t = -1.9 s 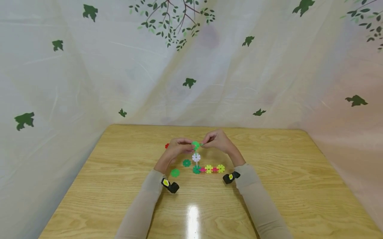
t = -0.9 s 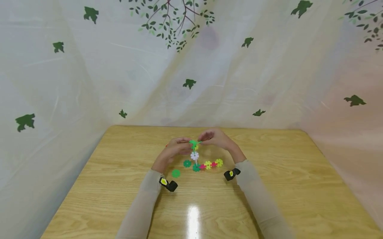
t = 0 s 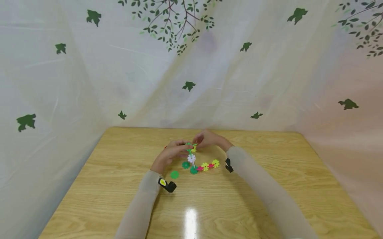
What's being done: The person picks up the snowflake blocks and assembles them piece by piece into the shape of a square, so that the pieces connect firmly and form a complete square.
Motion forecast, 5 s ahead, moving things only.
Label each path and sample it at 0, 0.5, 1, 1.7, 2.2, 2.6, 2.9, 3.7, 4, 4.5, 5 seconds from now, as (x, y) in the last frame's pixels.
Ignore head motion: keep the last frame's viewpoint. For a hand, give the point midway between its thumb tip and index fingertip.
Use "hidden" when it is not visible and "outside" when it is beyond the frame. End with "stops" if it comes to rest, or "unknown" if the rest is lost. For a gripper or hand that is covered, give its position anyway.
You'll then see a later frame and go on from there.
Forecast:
yellow snowflake block: (194, 149) (193, 149) (195, 149) (198, 148) (200, 147) (199, 143) stops
right hand: (196, 146) (194, 148) (196, 149) (199, 149) (201, 145) (201, 141) (200, 138) stops

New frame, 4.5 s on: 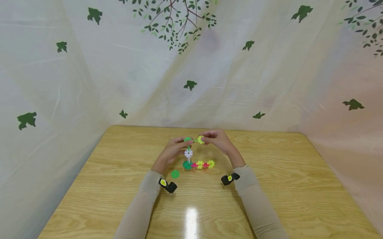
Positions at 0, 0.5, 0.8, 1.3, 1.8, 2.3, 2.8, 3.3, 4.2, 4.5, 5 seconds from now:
multicolored snowflake block assembly: (189, 153) (189, 154) (189, 155) (189, 157) (188, 157) (183, 158) (179, 160) (178, 161) (178, 161) (180, 161) (184, 157)
yellow snowflake block: (200, 140) (199, 141) (199, 142) (199, 144) (198, 143) (195, 144) (191, 146) (190, 147) (189, 146) (190, 145) (193, 142)
dark green snowflake block: (187, 165) (187, 165) (187, 165) (187, 165) (187, 165) (187, 165) (187, 165) (186, 165) (192, 162) (195, 159) (201, 155)
left hand: (193, 141) (194, 142) (194, 143) (195, 144) (193, 144) (190, 145) (186, 146) (186, 147) (188, 145) (188, 146) (192, 142)
right hand: (201, 137) (200, 138) (201, 140) (200, 141) (199, 141) (198, 139) (192, 159) (188, 163) (192, 162) (195, 159) (200, 153)

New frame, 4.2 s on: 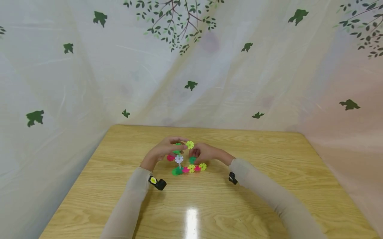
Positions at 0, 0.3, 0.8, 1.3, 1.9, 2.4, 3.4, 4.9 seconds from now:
multicolored snowflake block assembly: (179, 159) (180, 159) (184, 155) (187, 152) stops
yellow snowflake block: (190, 145) (191, 144) (194, 141) (196, 138) stops
dark green snowflake block: (192, 160) (195, 157) (201, 153) (203, 142) (203, 136) (204, 134) (202, 136) (202, 137)
left hand: (188, 144) (189, 144) (193, 141) stops
right hand: (192, 160) (196, 157) (200, 151) (203, 140) (204, 134) (206, 133) (204, 137) (202, 138)

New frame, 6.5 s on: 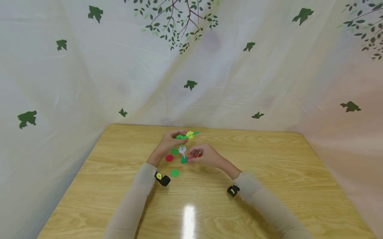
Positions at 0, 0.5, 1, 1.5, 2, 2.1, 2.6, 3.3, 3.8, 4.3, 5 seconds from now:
light green snowflake block: (175, 173) (175, 173) (175, 174) (183, 178) (190, 178) (193, 176) (198, 154) (202, 136) stops
right hand: (188, 158) (177, 173) (175, 176) (183, 178) (190, 177) (192, 176) (199, 152) (203, 133) stops

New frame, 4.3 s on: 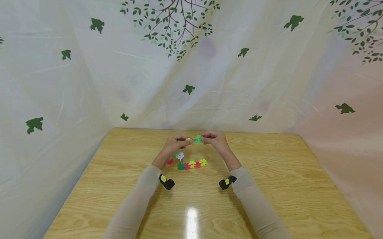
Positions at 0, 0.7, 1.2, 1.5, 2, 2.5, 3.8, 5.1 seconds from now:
multicolored snowflake block assembly: (180, 155) (180, 155) (176, 158) (172, 159) (162, 160) (159, 161) (162, 165) (182, 165)
yellow snowflake block: (189, 139) (189, 139) (186, 142) (183, 144) (172, 143) (169, 145) (166, 150) (179, 150)
dark green snowflake block: (194, 140) (194, 140) (192, 144) (189, 145) (178, 144) hidden hidden hidden
light green snowflake block: (199, 139) (198, 139) (196, 144) (193, 146) (183, 144) (180, 146) (174, 141) (181, 139)
light green snowflake block: (176, 155) (176, 155) (176, 155) (176, 155) (176, 155) (176, 155) (182, 155) (190, 142)
left hand: (193, 140) (194, 140) (190, 143) (187, 144) (176, 144) (174, 146) (173, 143) (182, 140)
right hand: (201, 136) (201, 137) (198, 142) (194, 143) (185, 150) (180, 153) (182, 153) (191, 142)

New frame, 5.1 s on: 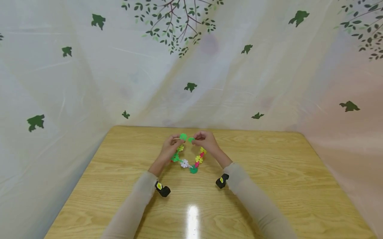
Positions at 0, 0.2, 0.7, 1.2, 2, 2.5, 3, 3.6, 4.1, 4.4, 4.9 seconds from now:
multicolored snowflake block assembly: (184, 163) (185, 164) (186, 165) (188, 166) (190, 167) (194, 167) (195, 168) (195, 171) (200, 170) (195, 170) (183, 171)
yellow snowflake block: (181, 148) (181, 149) (180, 151) (180, 151) (183, 153) (185, 153) (186, 154) (186, 156) (188, 157) (184, 158) (171, 159)
dark green snowflake block: hidden hidden hidden hidden (184, 147) (185, 147) (186, 148) (186, 150) (188, 151) (184, 152) (171, 152)
light green snowflake block: (183, 137) (183, 137) (183, 139) (182, 139) (184, 141) (185, 141) (186, 142) (187, 144) (187, 145) (184, 146) (172, 147)
light green snowflake block: (191, 140) (190, 139) (188, 141) (188, 141) (191, 141) (192, 141) (194, 142) (194, 144) (194, 144) (190, 144) (178, 145)
left hand: (183, 138) (183, 138) (183, 140) (183, 141) (185, 144) (188, 145) (188, 143) (187, 145) (187, 145) (184, 146) (173, 146)
right hand: (193, 140) (192, 140) (190, 141) (191, 141) (191, 142) (192, 142) (194, 142) (193, 145) (193, 144) (189, 145) (183, 146)

